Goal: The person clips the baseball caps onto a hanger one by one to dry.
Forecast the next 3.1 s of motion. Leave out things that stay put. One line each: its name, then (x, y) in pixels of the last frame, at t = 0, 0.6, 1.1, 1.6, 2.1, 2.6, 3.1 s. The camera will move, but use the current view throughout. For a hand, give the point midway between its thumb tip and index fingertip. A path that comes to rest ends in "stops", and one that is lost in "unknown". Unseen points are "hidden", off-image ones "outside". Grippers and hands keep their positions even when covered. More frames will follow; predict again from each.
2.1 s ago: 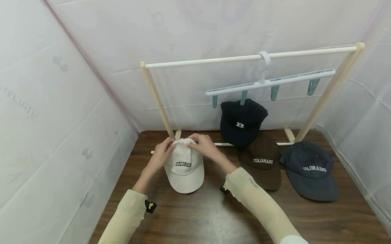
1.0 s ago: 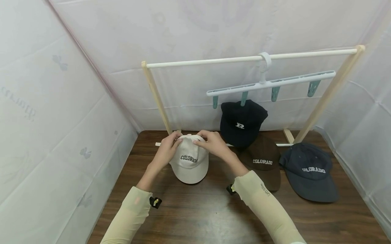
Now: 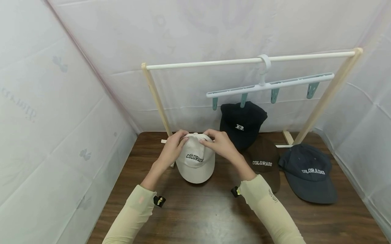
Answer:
white Colorado baseball cap: (195, 159) (198, 157) (204, 155) (210, 152) (213, 150) stops
left hand: (184, 138) (189, 136) (195, 133) (200, 130) (204, 127) (204, 119) (206, 97)
right hand: (195, 140) (200, 141) (206, 138) (211, 133) (216, 131) stops

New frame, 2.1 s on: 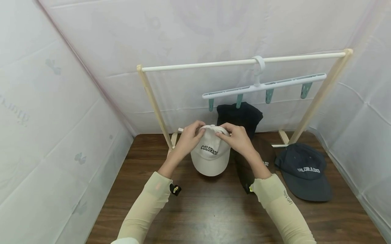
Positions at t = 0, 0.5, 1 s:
left hand: (201, 128) (201, 120) (202, 99)

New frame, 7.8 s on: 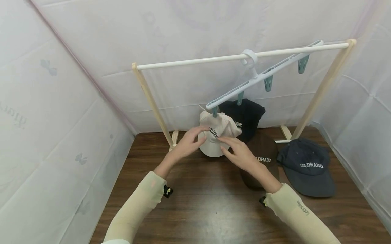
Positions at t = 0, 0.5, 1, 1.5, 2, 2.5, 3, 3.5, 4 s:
brown Colorado baseball cap: (262, 159) (262, 159) (262, 159) (262, 159) (262, 159) (262, 159) (262, 159) (262, 159) (253, 161)
left hand: (203, 133) (207, 150) (215, 154) (218, 155) (226, 153) (235, 151) (241, 148) (244, 144) (243, 138)
right hand: (214, 144) (224, 152) (230, 149) (239, 145) (248, 142) (254, 136) (257, 136) (261, 136) (262, 135)

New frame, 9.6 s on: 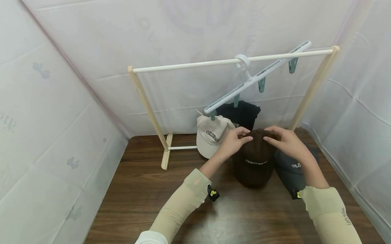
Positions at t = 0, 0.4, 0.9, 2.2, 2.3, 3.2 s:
brown Colorado baseball cap: (255, 159) (256, 157) (257, 154) (265, 141) (264, 140) (272, 135)
left hand: (248, 136) (249, 134) (249, 132) (255, 121) (256, 120) (259, 105)
right hand: (259, 136) (259, 135) (260, 132) (267, 120) (267, 119) (275, 112)

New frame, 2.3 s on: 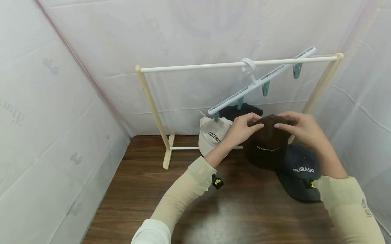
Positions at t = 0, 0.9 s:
brown Colorado baseball cap: (267, 142) (275, 138)
left hand: (259, 123) (263, 108)
right hand: (271, 122) (278, 115)

